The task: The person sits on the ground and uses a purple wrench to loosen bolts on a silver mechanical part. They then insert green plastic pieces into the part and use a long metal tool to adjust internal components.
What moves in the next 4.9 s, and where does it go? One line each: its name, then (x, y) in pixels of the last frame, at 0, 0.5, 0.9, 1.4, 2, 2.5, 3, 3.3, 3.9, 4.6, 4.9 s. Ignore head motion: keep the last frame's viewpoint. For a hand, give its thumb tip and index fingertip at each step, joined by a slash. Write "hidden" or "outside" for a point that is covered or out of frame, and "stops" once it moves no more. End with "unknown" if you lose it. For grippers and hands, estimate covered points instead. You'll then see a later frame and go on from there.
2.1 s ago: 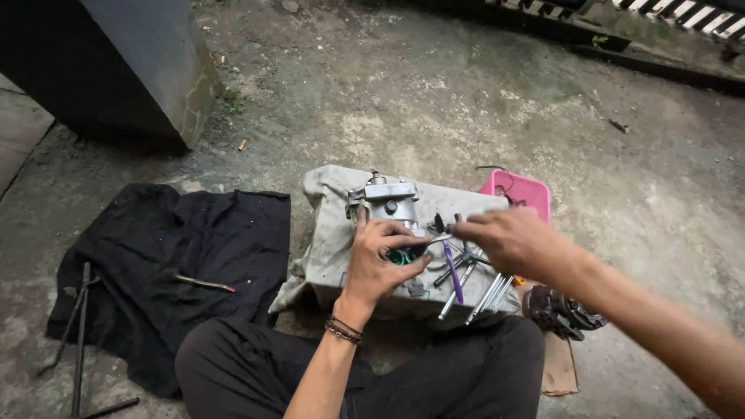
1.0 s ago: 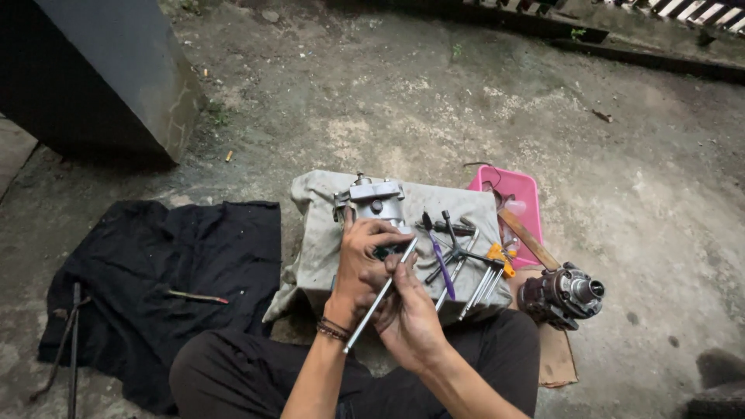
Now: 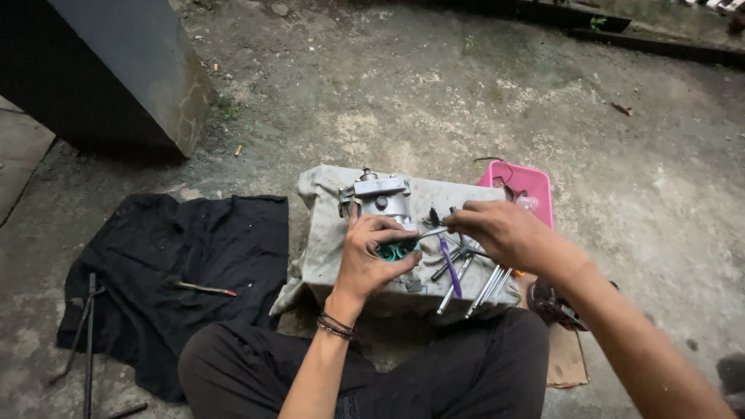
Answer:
long silver hex key: (461, 225) (447, 194) (450, 198) (460, 265) (448, 263) (439, 227) (424, 211) (412, 202) (397, 196) (335, 299) (358, 309)
left hand: (423, 257)/(416, 238) (420, 257)/(412, 239) (420, 259)/(416, 240) (422, 256)/(416, 238) (400, 269)/(386, 205) (390, 252)/(384, 242) (391, 251)/(386, 241) (388, 250)/(384, 239) (386, 251)/(383, 243) (372, 248)/(389, 240) (384, 250)/(388, 245)
right hand: (462, 226)/(453, 226) (447, 203)/(434, 212) (451, 204)/(438, 217) (443, 271)/(443, 278) (453, 270)/(438, 276) (424, 237)/(419, 232) (422, 222)/(416, 224) (415, 213)/(405, 220) (405, 205)/(397, 218) (358, 265)/(346, 265) (377, 282)/(359, 277)

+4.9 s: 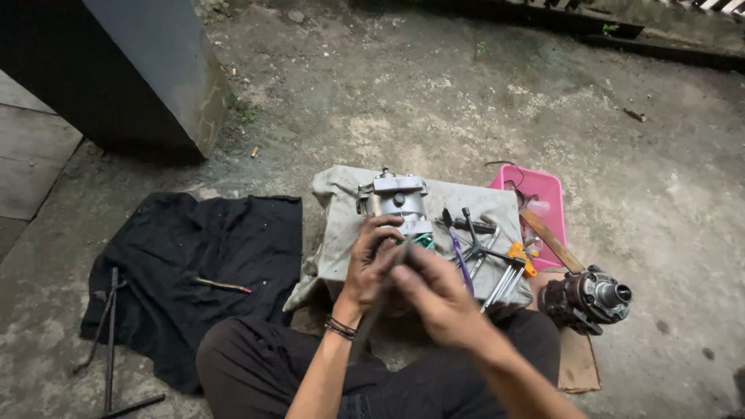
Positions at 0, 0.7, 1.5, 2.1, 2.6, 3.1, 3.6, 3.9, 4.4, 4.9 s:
long silver hex key: (378, 300) (448, 238) (429, 197) (407, 177) (410, 186) (438, 220) (345, 287) (355, 300) (402, 245) (438, 211)
left hand: (400, 247)/(405, 242) (394, 242)/(397, 237) (393, 241)/(397, 236) (391, 241)/(397, 233) (389, 243)/(396, 235) (386, 241)/(396, 238) (383, 240)/(399, 244) (395, 247)/(399, 243) (389, 243)/(400, 238) (387, 243)/(399, 241)
right hand: (396, 275)/(379, 270) (449, 241)/(441, 230) (429, 215)/(422, 217) (412, 200)/(407, 212) (420, 206)/(412, 213) (440, 227)/(426, 232) (377, 257)/(359, 259) (383, 264)/(371, 263) (399, 247)/(389, 233) (437, 222)/(426, 226)

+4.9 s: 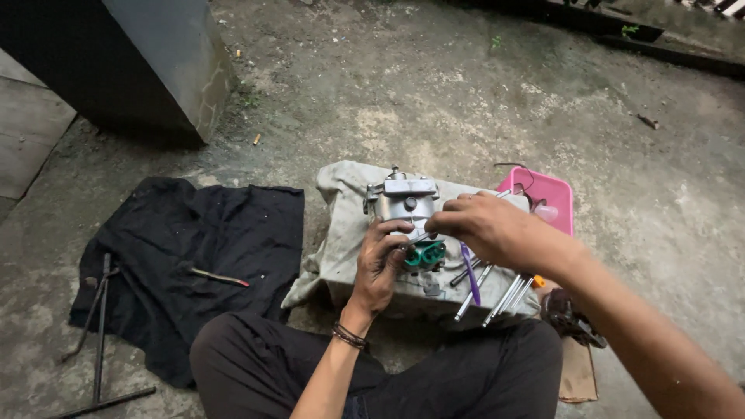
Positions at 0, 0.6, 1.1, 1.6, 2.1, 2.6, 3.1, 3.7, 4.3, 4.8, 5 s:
long silver hex key: (458, 219) (440, 198) (383, 318) (344, 301) (460, 243) (446, 208) (445, 208) (359, 305) (348, 294) (351, 320) (427, 256)
left hand: (403, 251)/(414, 248) (400, 248)/(416, 245) (402, 251)/(413, 245) (405, 258)/(410, 256) (407, 252)/(415, 245) (403, 251)/(412, 246) (402, 254)/(412, 247) (407, 257)/(416, 250) (386, 244)/(399, 228) (418, 261)/(415, 255) (403, 251)/(412, 251)
right hand: (456, 231)/(443, 233) (439, 213)/(429, 226) (403, 270)/(390, 276) (380, 279)/(365, 276) (456, 248)/(440, 236) (441, 221)/(432, 230) (439, 217)/(429, 232) (395, 265)/(375, 267) (392, 265)/(374, 263) (386, 285)/(375, 295) (425, 264)/(413, 259)

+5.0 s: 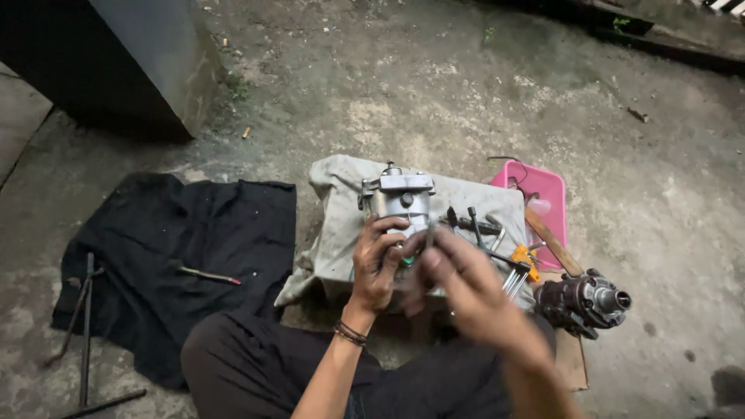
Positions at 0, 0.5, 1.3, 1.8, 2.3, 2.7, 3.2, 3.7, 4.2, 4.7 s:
long silver hex key: (428, 250) (457, 232) (442, 201) (437, 293) (334, 265) (336, 273) (333, 314) (465, 240) (459, 212) (456, 240)
left hand: (402, 245)/(410, 245) (400, 249)/(413, 246) (400, 249)/(414, 244) (397, 248)/(414, 244) (359, 255)/(406, 241) (348, 246)/(389, 223) (403, 247)/(406, 242) (401, 251)/(415, 246) stops
right hand: (427, 258)/(414, 254) (447, 236)/(438, 236) (431, 216)/(425, 227) (425, 269)/(417, 261) (381, 249)/(364, 242) (385, 253)/(370, 250) (375, 297)/(354, 295) (448, 245)/(440, 234) (439, 231)/(425, 232) (436, 246)/(431, 251)

